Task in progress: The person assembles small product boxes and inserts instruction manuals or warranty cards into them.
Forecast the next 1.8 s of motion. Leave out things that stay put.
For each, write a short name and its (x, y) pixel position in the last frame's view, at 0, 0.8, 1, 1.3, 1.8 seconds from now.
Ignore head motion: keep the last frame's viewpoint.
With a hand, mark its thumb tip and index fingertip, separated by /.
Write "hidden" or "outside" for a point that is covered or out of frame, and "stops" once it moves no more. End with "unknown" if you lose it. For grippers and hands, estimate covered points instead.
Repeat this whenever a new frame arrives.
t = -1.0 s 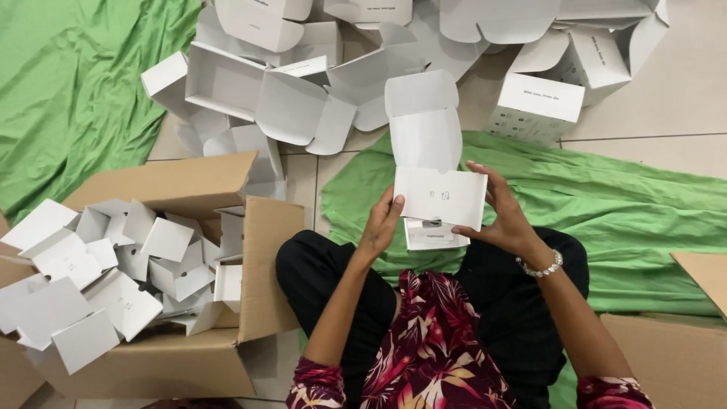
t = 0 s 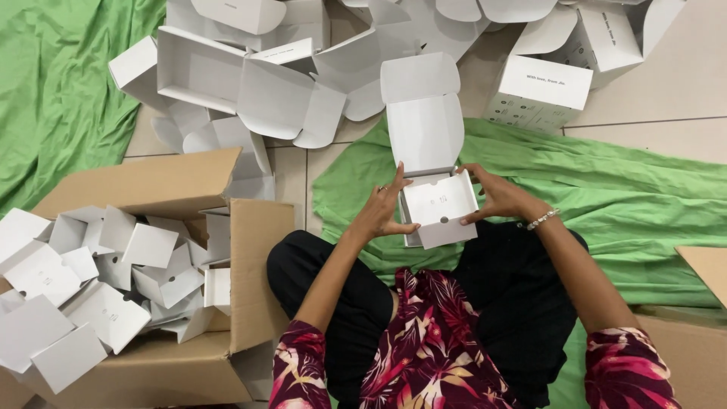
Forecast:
white cardboard insert: (440, 204) (433, 191) (430, 188) (427, 184) (421, 203)
left hand: (415, 230)/(397, 165) (406, 201)/(409, 176) (409, 204)/(406, 180) (404, 206)/(399, 178) (389, 160)/(374, 149)
right hand: (465, 227)/(459, 172) (453, 209)/(452, 164) (456, 201)/(454, 172) (459, 201)/(449, 177) (442, 150)/(455, 144)

